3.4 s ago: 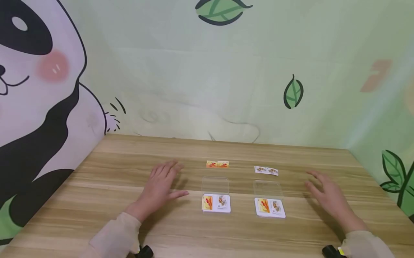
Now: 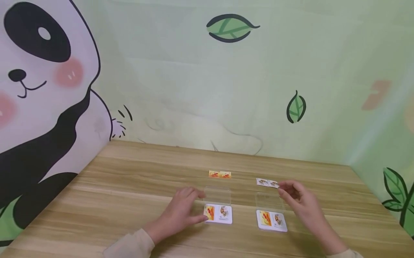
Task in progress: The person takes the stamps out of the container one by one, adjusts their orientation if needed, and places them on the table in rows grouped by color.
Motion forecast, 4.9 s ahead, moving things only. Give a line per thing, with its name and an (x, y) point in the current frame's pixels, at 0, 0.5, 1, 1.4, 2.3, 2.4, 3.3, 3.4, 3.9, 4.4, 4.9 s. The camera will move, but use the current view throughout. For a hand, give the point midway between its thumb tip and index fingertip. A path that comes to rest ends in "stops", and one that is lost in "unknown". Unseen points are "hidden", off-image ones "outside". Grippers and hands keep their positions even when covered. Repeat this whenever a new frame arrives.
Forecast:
right hand: (271, 183) (257, 183) (244, 186) (234, 190) (219, 196) (218, 197) (210, 203) stops

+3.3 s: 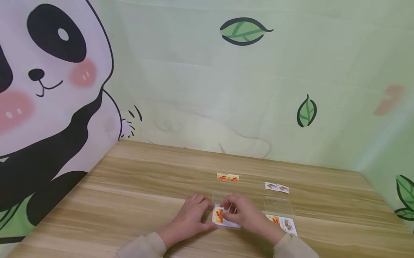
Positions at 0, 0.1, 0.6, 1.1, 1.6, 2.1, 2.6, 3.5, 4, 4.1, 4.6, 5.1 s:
yellow and red stamp: (218, 216) (218, 216) (218, 216) (218, 216) (218, 216) (218, 217) (218, 216) (219, 215) (220, 207) (220, 205) (226, 195) (231, 184)
right hand: (219, 205) (218, 206) (218, 207) (217, 208) (217, 208) (219, 206) (218, 205) (218, 202) (222, 197) (223, 196) (228, 189) (233, 180)

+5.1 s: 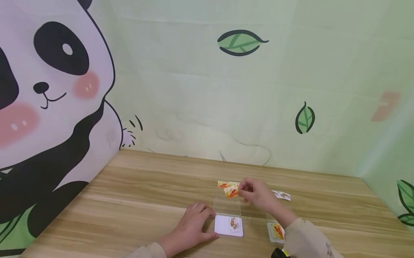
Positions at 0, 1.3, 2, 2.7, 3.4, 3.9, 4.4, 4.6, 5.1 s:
yellow and red stamp: (232, 191) (243, 182) (246, 184) stops
right hand: (234, 187) (244, 180) (246, 181) (247, 183) (247, 184) (248, 184) (247, 178) (248, 176) (248, 173)

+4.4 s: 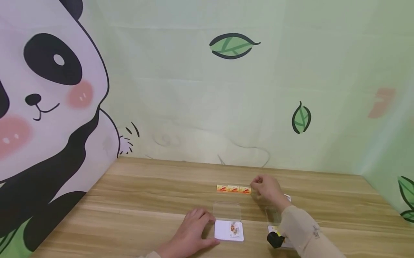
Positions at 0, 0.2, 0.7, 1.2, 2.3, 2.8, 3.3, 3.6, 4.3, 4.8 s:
right hand: (246, 181) (246, 179) (246, 175) (245, 178) (238, 195) (234, 204) (235, 210) (233, 213) (232, 218) (232, 218)

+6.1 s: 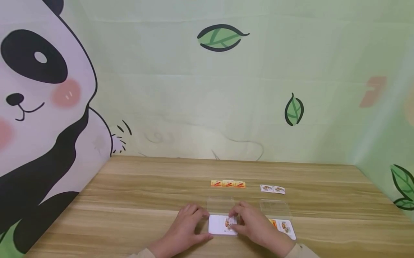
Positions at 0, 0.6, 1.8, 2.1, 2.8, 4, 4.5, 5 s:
white stamp with brown figure: (230, 224) (230, 225) (239, 211) (242, 207) (252, 197) (269, 184) (276, 184) (283, 184)
right hand: (226, 216) (229, 214) (239, 202) (242, 199) (252, 189) (268, 180) (274, 181) (281, 181)

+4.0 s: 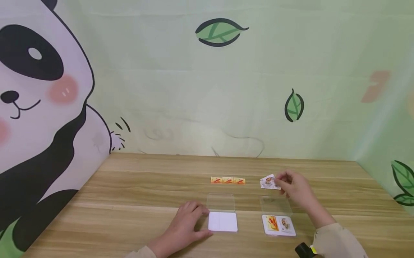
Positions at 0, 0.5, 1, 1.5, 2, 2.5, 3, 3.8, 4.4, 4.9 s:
white stamp with brown figure: (269, 181) (276, 181) (283, 181) (287, 183) (290, 185) (291, 187) stops
left hand: (209, 215) (209, 215) (209, 215) (209, 215) (209, 215) (209, 215) (209, 215) (209, 215) (210, 216) (217, 211)
right hand: (267, 177) (274, 178) (281, 178) (285, 180) (288, 182) (289, 185) (290, 184) (290, 184) (290, 179) (293, 175)

